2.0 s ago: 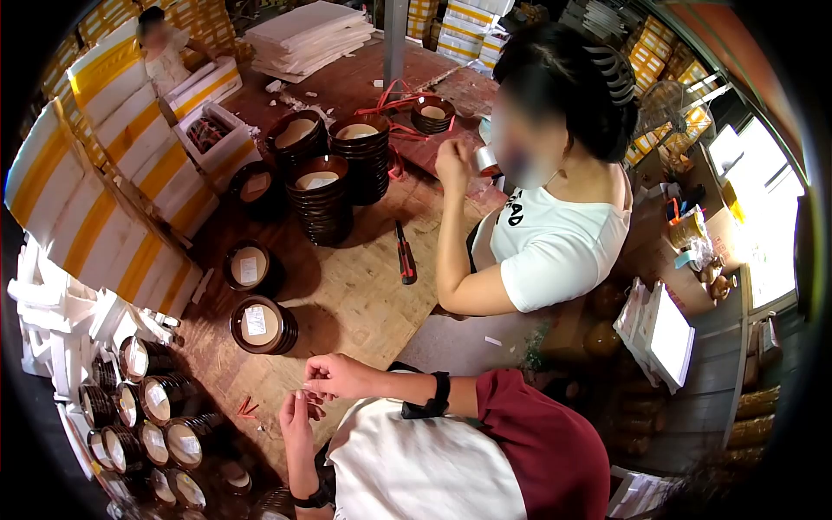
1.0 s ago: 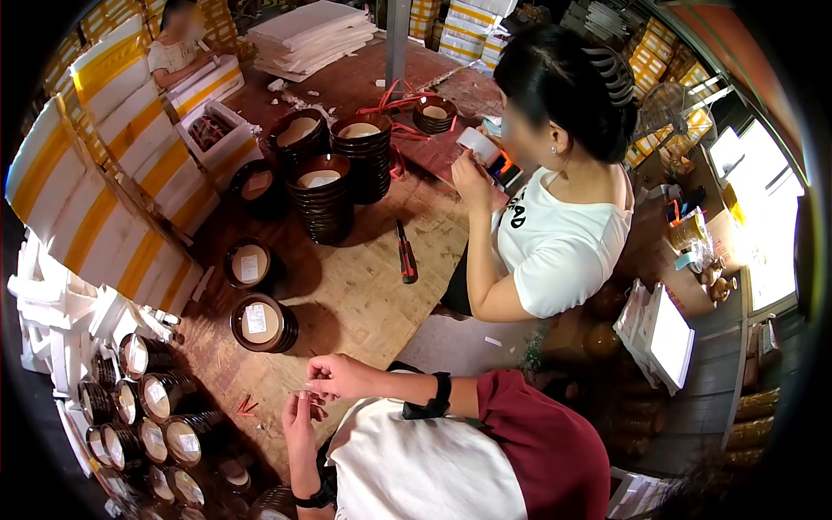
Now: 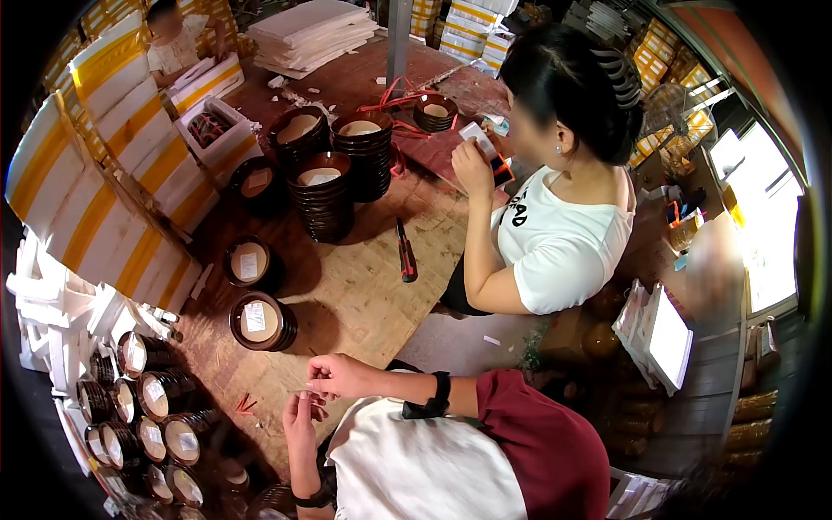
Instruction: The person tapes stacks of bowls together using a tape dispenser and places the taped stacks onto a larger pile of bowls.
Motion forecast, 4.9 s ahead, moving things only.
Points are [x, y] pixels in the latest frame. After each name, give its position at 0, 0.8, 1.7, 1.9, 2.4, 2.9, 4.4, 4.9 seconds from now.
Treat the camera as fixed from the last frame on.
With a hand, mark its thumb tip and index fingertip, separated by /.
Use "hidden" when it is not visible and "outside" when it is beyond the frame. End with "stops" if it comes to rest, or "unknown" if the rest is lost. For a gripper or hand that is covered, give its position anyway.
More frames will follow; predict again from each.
scrap of clear tape: [304, 390] [271, 397] [256, 449] [257, 460] [292, 453] [333, 406] [341, 392] [324, 408]
left hand: [303, 392]/[315, 398] [267, 395]/[257, 391] [214, 457]/[247, 428] [215, 463]/[261, 426] [264, 447]/[327, 411] [299, 431]/[340, 398] [257, 429]/[290, 389] [305, 453]/[301, 391]
right hand: [308, 384]/[315, 384] [278, 404]/[284, 398] [260, 450]/[259, 442] [265, 472]/[255, 457] [300, 458]/[287, 453] [330, 401]/[326, 391] [349, 398]/[348, 389] [333, 413]/[330, 404]

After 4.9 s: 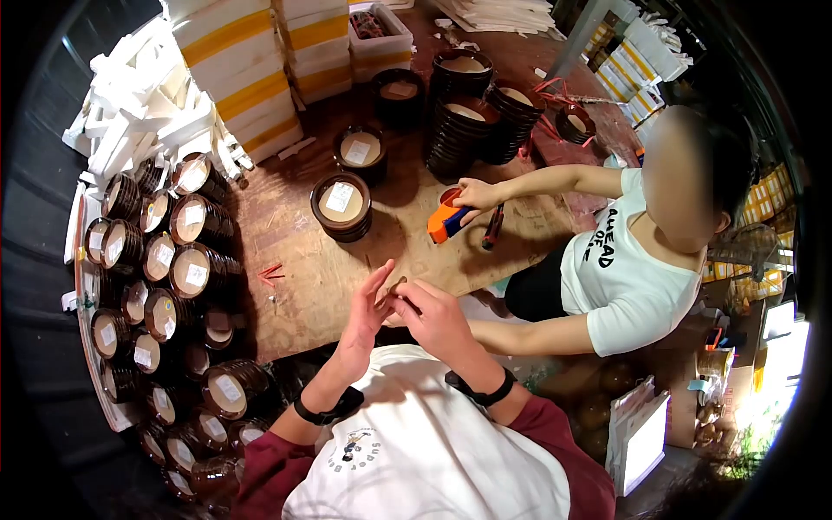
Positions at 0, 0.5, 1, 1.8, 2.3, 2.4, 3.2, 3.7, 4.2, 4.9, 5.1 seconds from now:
left hand: [360, 323]/[383, 266] [305, 305]/[314, 304] [401, 331]/[407, 322] [343, 318]/[350, 328] [348, 324]/[354, 333] [348, 322]/[354, 333] [371, 318]/[371, 336] [372, 314]/[374, 332] [376, 310]/[378, 330] [381, 315]/[381, 325] [414, 312]/[413, 319]
right hand: [396, 305]/[398, 295] [435, 298]/[436, 298] [405, 334]/[405, 326] [428, 329]/[422, 325] [425, 346]/[421, 346] [426, 347]/[420, 347] [426, 345]/[421, 343] [426, 342]/[422, 339] [430, 335]/[427, 334] [429, 331]/[430, 330] [428, 331]/[425, 326]

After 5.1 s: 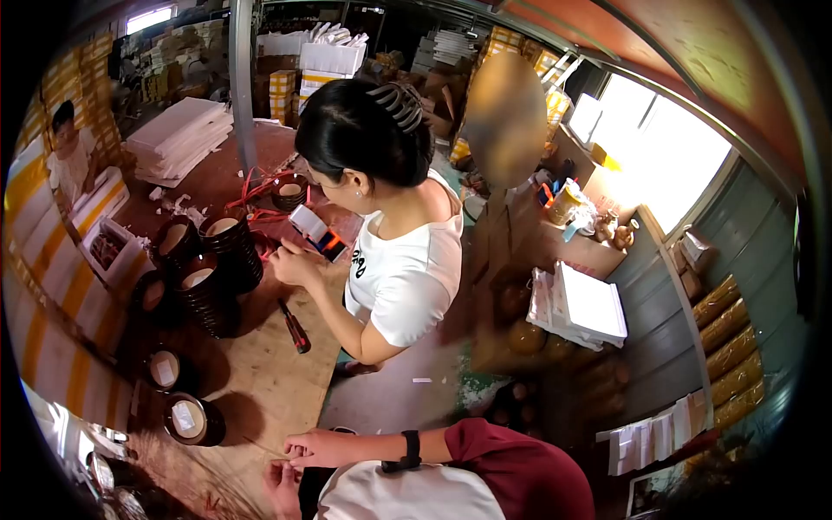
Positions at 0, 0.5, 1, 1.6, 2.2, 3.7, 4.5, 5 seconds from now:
scrap of clear tape: hidden hidden hidden [266, 428] [265, 429] [277, 439] [275, 441] [271, 448]
left hand: [281, 454]/[286, 458] [270, 449]/[274, 448] [227, 467]/[246, 433] [213, 472]/[241, 434] [233, 480]/[255, 437] [220, 473]/[243, 439] [224, 466]/[230, 435] [277, 453]/[266, 441]
right hand: [295, 460]/[292, 457] [295, 433]/[296, 428] [281, 434]/[282, 425] [273, 434]/[266, 421] [272, 432]/[271, 426] [282, 438]/[279, 430] [279, 439]/[279, 437] [278, 446]/[276, 446]

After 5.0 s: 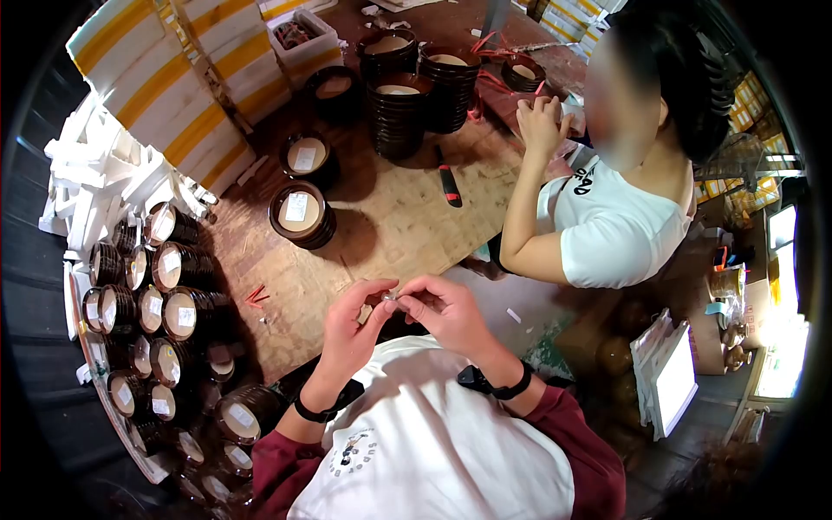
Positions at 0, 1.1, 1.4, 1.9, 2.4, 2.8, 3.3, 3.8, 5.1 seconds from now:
orange and blue tape dispenser: [571, 117] [571, 117] [571, 117] [571, 117] [571, 117] [571, 117] [571, 117] [571, 117] [365, 231]
scrap of clear tape: [393, 296] [398, 298] [397, 300] [361, 331] [331, 331] [334, 347] [346, 351] hidden hidden
left hand: [395, 305]/[392, 285] [392, 297]/[392, 297] [396, 308]/[395, 294] [344, 317]/[349, 325] [323, 321]/[337, 329] [329, 341]/[345, 347] [328, 342]/[360, 347] [321, 336]/[349, 341] [315, 342]/[340, 344]
right hand: [405, 300]/[400, 298] [408, 295]/[403, 291] [401, 299]/[399, 295] [375, 349]/[365, 337] [391, 363]/[385, 355] [353, 380]/[336, 350] [354, 362]/[343, 338] [375, 235]/[382, 225] [386, 254]/[390, 255]

